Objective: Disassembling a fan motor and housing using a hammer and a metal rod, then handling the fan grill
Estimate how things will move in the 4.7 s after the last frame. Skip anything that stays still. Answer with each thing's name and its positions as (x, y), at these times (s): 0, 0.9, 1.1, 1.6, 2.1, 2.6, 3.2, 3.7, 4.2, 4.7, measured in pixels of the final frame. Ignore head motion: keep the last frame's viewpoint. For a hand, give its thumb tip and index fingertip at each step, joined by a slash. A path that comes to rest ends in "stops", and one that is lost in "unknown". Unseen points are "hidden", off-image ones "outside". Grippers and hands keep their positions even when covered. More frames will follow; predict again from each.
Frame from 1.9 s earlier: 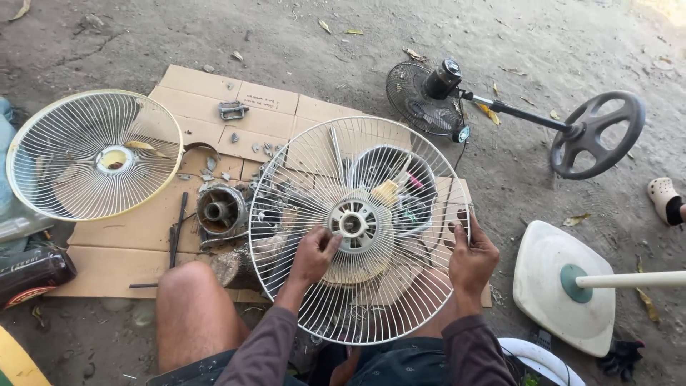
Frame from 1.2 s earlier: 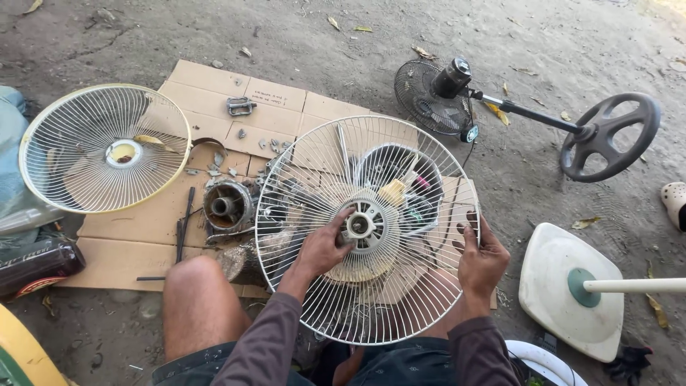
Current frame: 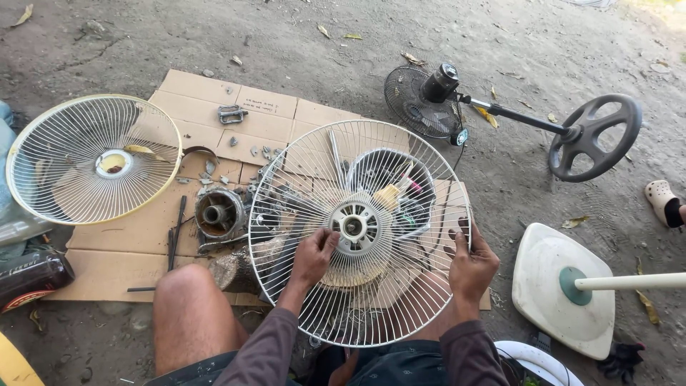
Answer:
white wire fan grill with slotted hub: (355, 231) (357, 231) (352, 228) (340, 220) (359, 221) (373, 217) (384, 215) (380, 210) (378, 202) (388, 187)
white plastic ring nut: (353, 227) (348, 234) (344, 230) (303, 231) (239, 210) (271, 210) (299, 214) (300, 221) (302, 225) (303, 214)
cream fan motor housing with yellow neck: (363, 222) (363, 222) (363, 222) (353, 219) (359, 213) (371, 211) (384, 212) (379, 210) stops
left hand: (340, 234)/(339, 244) (355, 254)/(340, 227) (356, 245)/(337, 220) (320, 247)/(296, 218) (257, 216)/(229, 201) (284, 220)/(262, 194) (303, 230)/(296, 203) (296, 224)/(259, 190) (280, 218)/(286, 228) (267, 203)/(278, 212)
right hand: (461, 238)/(471, 222) (459, 237)/(468, 223) (458, 239)/(466, 225) (442, 232)/(451, 218) (461, 240)/(472, 226) (472, 247)/(486, 230) (476, 254)/(506, 235) (469, 211)/(456, 203) (427, 207)/(424, 198) (398, 211)/(404, 201)

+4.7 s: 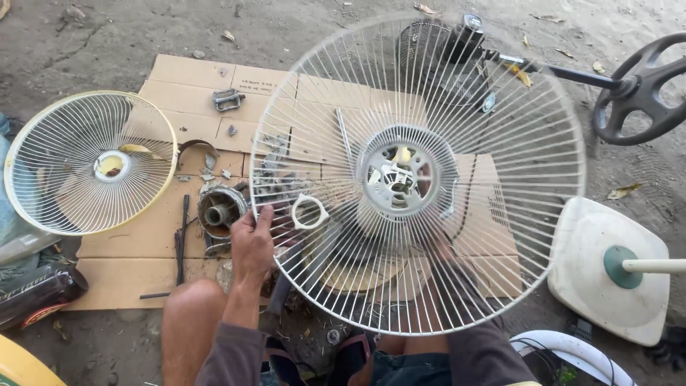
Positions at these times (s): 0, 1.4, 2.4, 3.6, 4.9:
white wire fan grill with slotted hub: (401, 178) (250, 139) (114, 154) stops
cream fan motor housing with yellow neck: (394, 193) (394, 203) (396, 199) (377, 218) (359, 231)
grey knife blade: (324, 247) (324, 247) (324, 247) (305, 226) hidden
left hand: (268, 204)/(282, 212) (164, 157)/(156, 154) (301, 202)/(302, 195) (299, 253)/(299, 248) (263, 184)/(262, 181)
right hand: (416, 199)/(423, 185) (388, 200)/(398, 204) (387, 196)/(398, 192) (369, 237)/(379, 218) (340, 244)/(347, 231)

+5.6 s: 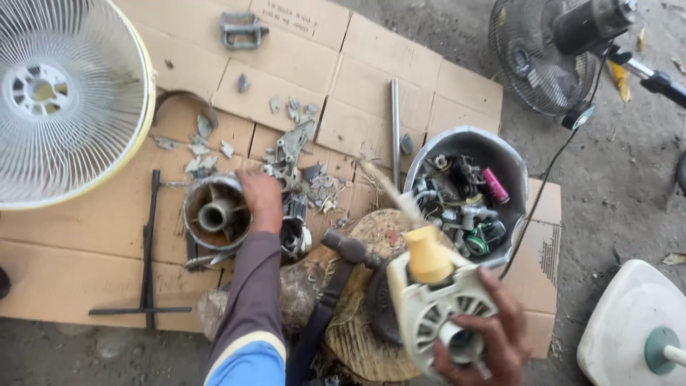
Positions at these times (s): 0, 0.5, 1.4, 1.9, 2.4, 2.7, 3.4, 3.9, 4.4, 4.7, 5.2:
cream fan motor housing with yellow neck: (445, 311) (435, 329) (449, 330) (446, 299) (416, 271) (378, 264) (395, 296) (408, 309) (396, 323) (388, 298) (406, 310)
round cast metal housing: (218, 211) (223, 225) stops
left hand: (266, 183)/(259, 185) (311, 159)/(297, 185) outside outside outside outside outside outside outside outside outside
right hand: (435, 340)/(453, 321) (421, 340)/(451, 324) (405, 334)/(494, 308) (393, 304)/(466, 298) (369, 297)/(405, 264) (341, 305)/(363, 265) (349, 334)/(381, 302) (373, 342)/(394, 309) (367, 332)/(399, 288) (354, 291)/(373, 261) (376, 323)/(395, 295)

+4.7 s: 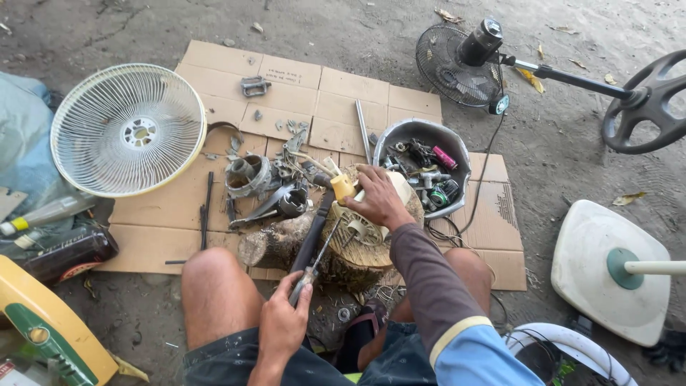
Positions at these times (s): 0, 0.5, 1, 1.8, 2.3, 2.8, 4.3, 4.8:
cream fan motor housing with yellow neck: (370, 206) (383, 209) (366, 199) (384, 189) (404, 192) (394, 201) stops
long screwdriver with dark handle: (311, 271) (325, 275) (330, 274) (340, 260) (349, 249) (341, 242) (329, 233) (390, 187)
left hand: (307, 288)/(301, 275) (318, 293)/(314, 275) (323, 291)/(322, 275) (333, 279)/(335, 256) (350, 264)/(348, 248) (343, 257)/(335, 242) (325, 257)/(321, 235) (412, 185)/(388, 185)
right hand: (344, 198)/(356, 185) (362, 216)/(375, 205) (358, 228)/(371, 184) (385, 192)/(395, 167) (400, 212)/(413, 176) (405, 213)/(394, 190) (398, 197)/(401, 192) (385, 210)/(411, 178)

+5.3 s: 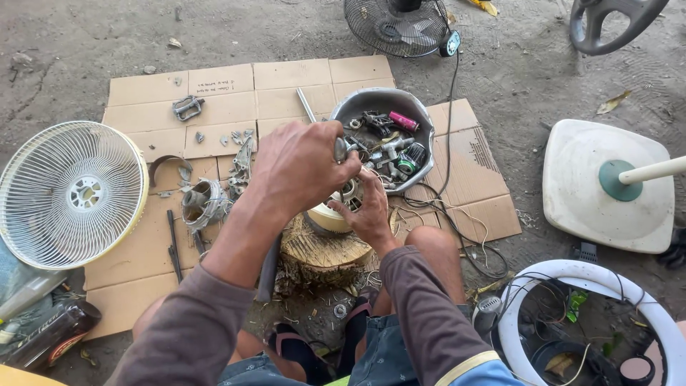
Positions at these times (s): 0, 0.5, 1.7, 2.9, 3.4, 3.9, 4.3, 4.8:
long screwdriver with dark handle: (341, 153) (344, 150) (350, 140) (347, 138) (347, 148) (343, 156) stops
left hand: (346, 155)/(333, 156) (352, 152)/(339, 147) (353, 148)/(354, 121) (354, 140)/(346, 123) (361, 155)/(352, 128) (354, 170)/(340, 154) (342, 181)/(346, 172) (343, 179)/(343, 177)
right hand: (328, 205)/(349, 173) (345, 193)/(340, 188) (340, 193)/(341, 189) (339, 192)/(336, 193) (337, 198)/(338, 197) (337, 199)/(340, 194) (341, 195)/(337, 188) (340, 195)/(338, 186)

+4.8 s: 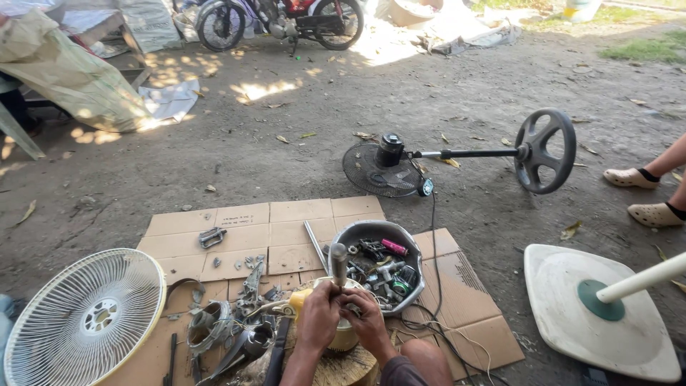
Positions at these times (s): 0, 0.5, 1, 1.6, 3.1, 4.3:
cream fan motor housing with yellow neck: (337, 320) (327, 313) (322, 314) (327, 306) (337, 316) (343, 321)
long screwdriver with dark handle: (338, 270) (341, 274) (349, 273) (351, 269) (353, 275) (346, 278)
left hand: (340, 295)/(340, 294) (337, 296)/(340, 297) (339, 297)/(336, 300) (336, 296)/(331, 298) (314, 375)/(315, 385) (356, 296)/(347, 293)
right hand: (338, 311)/(336, 303) (337, 312)/(331, 297) (334, 313)/(330, 308) (341, 311)/(337, 299) (341, 319)/(337, 317) (346, 312)/(344, 312)

